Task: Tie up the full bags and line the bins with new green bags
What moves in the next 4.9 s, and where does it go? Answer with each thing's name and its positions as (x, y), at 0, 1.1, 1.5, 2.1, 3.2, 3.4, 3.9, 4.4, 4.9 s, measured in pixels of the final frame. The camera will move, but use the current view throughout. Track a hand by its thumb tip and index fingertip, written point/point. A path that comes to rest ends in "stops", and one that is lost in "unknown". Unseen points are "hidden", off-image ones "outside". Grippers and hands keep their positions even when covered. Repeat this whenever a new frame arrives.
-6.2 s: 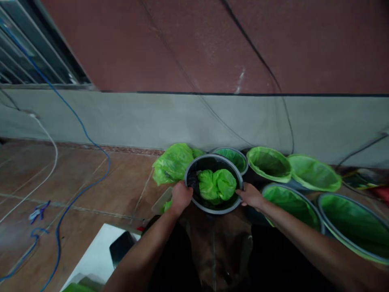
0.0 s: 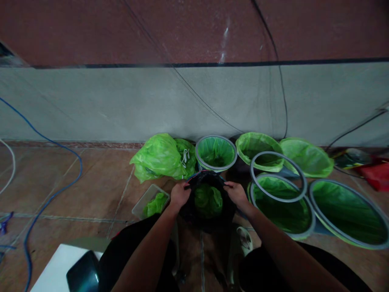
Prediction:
black trash bag with red drawstring: (208, 200) (204, 198) (204, 199) (194, 202) (209, 206) (210, 207) (215, 205) (215, 205) (210, 206)
right hand: (225, 186)/(223, 185) (240, 203)/(239, 201) (234, 196)/(233, 188) (207, 198)/(201, 190) (216, 183)/(212, 174) (206, 195)/(202, 186) (212, 172)/(212, 182) (220, 174)/(220, 175) (220, 198)/(224, 206)

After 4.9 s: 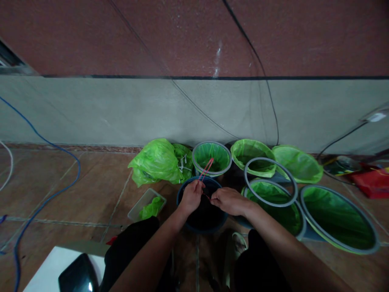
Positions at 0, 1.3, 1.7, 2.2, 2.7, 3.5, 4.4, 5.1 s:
left hand: (202, 183)/(205, 189) (204, 189)/(206, 190) (206, 195)/(211, 194) (198, 191)/(202, 192) (196, 187)/(202, 184) (196, 180)/(200, 175) (195, 180)/(199, 180) unknown
right hand: (213, 201)/(217, 209) (214, 199)/(212, 205) (214, 192)/(204, 190) (211, 197)/(201, 195) (202, 184)/(202, 190) (202, 182)/(205, 184) (222, 165)/(219, 173) (221, 176)/(225, 185)

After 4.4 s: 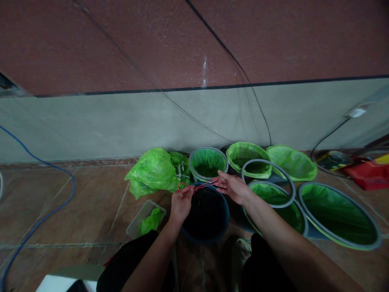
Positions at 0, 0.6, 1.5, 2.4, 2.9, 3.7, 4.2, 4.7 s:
black trash bag with red drawstring: (204, 211) (205, 215) (208, 215) (204, 219) (201, 218) (203, 219) stops
right hand: (217, 171)/(215, 180) (218, 182)/(223, 191) (208, 185)/(205, 179) (200, 204)/(194, 191) (201, 200)/(195, 203) (200, 200)/(201, 198) (201, 202)/(200, 200) (212, 198)/(207, 200)

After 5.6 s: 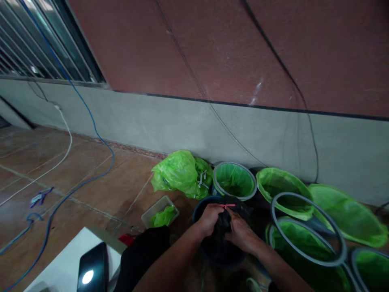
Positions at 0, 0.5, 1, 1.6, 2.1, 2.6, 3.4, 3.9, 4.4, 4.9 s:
black trash bag with red drawstring: (222, 230) (218, 189) (206, 172) (199, 161) (183, 168) (192, 162) stops
new green bin bag: (163, 217) (163, 217) (163, 217) (163, 217) (163, 217) (163, 217) (163, 218) (186, 176) (223, 209) (231, 197)
left hand: (225, 211)/(229, 214) (175, 178)/(173, 173) (163, 176)/(163, 174) (196, 181)/(198, 171) (173, 179)/(176, 176) (175, 179)/(177, 169) (157, 213)/(154, 207) (181, 181)/(183, 182) (212, 177)/(213, 177) (221, 180)/(220, 179)
right hand: (228, 235)/(221, 211) (228, 169)/(229, 176) unknown

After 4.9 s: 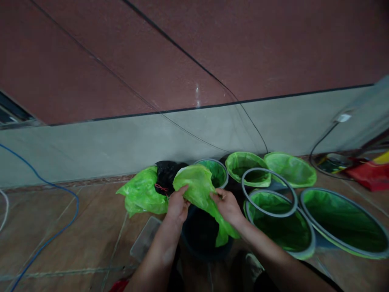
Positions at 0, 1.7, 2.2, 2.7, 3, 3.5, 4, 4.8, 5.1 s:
new green bin bag: (204, 197) (223, 183) (225, 204) (222, 194) (221, 193) (229, 209) (235, 205) (205, 190) (213, 193)
left hand: (189, 186)/(189, 185) (193, 184)/(192, 182) (191, 186)/(187, 179) (182, 189)/(181, 185) (172, 182)/(170, 184) (162, 179)/(161, 178) (161, 180)/(161, 177) (160, 181)/(160, 178) (164, 181)/(162, 180)
right hand: (211, 194)/(212, 201) (209, 197)/(210, 179) unknown

